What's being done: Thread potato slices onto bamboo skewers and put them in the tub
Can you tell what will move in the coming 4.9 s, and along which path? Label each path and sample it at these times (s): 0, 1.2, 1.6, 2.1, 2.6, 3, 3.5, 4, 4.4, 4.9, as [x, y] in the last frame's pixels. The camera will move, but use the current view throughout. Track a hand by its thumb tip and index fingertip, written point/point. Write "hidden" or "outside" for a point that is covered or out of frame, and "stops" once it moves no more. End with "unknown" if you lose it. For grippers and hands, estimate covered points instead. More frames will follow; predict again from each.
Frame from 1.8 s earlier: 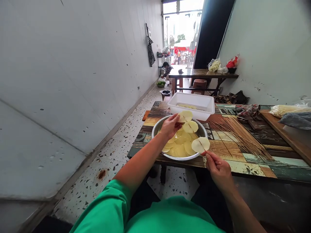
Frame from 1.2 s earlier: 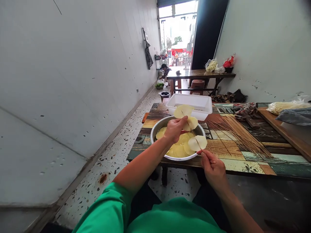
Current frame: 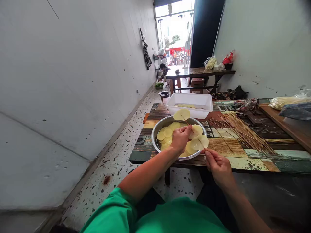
bamboo skewer with three potato slices: [194, 131] [196, 138] [195, 134] [193, 132] [194, 131] [201, 107] [185, 104] stops
left hand: [194, 124]/[196, 131] [180, 116]/[179, 118] [182, 116]/[182, 119] [185, 117]/[184, 120] [178, 116]/[182, 120] [180, 143]/[180, 140] [182, 147]/[181, 145] [178, 143]/[174, 135] [177, 140]/[176, 135] [178, 133]/[180, 132]
right hand: [204, 151]/[198, 152] [208, 160]/[203, 161] [206, 157]/[202, 157] [207, 153]/[201, 158] [208, 151]/[202, 149] [215, 119]/[214, 122] [194, 104]/[195, 104] [228, 120]/[231, 122] [228, 131]/[230, 133] [226, 130]/[230, 131]

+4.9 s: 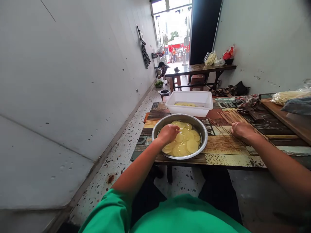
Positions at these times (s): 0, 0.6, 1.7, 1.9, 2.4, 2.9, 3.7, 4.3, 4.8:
bamboo skewer: [228, 130] hidden [193, 139] stops
left hand: [178, 132]/[180, 131] [181, 123]/[182, 123] [179, 115]/[176, 115] [178, 114]/[177, 114] [183, 121]/[183, 114] [183, 121]/[180, 119] [184, 122]/[182, 120] [184, 122]/[183, 118] [184, 116]/[180, 117]

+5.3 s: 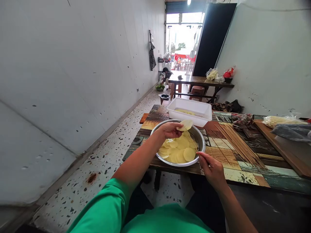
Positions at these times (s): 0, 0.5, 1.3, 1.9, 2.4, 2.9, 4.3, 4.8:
bamboo skewer: [196, 148] [198, 149] [200, 148] [202, 142] hidden hidden [195, 147] [195, 147]
potato slice: [186, 125] [188, 124] [192, 125] [203, 135] [203, 137] hidden [199, 153] [199, 152]
left hand: [183, 126]/[182, 125] [188, 125]/[184, 124] [193, 125]/[186, 126] [199, 133]/[193, 134] [200, 137]/[196, 137] [183, 145]/[183, 140] [178, 120]/[174, 119] [180, 121]/[176, 120]
right hand: [200, 157]/[196, 154] [201, 154]/[196, 156] [201, 155]/[198, 153] [203, 146]/[198, 147] unknown

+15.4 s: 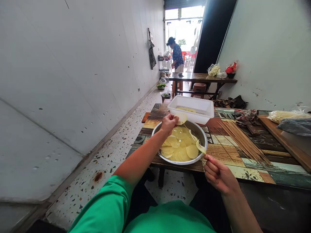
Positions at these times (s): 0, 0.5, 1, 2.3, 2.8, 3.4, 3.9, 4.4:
bamboo skewer: [197, 142] [198, 142] [198, 142] hidden hidden [198, 138] [198, 136] [196, 138]
potato slice: [201, 148] [202, 148] [202, 148] hidden hidden [203, 144] [202, 142] [199, 143]
potato slice: [193, 137] [193, 136] [193, 136] hidden hidden [194, 132] [193, 129] [192, 131]
potato slice: [181, 119] [180, 119] [181, 119] [183, 118] [184, 119] [184, 119] [188, 119] [186, 121]
left hand: [181, 117]/[176, 118] [179, 118]/[174, 117] [179, 119]/[178, 118] [183, 117]/[178, 117] [182, 117]/[179, 118] [184, 117]/[179, 119] [187, 118]/[182, 120] [185, 117]/[183, 119]

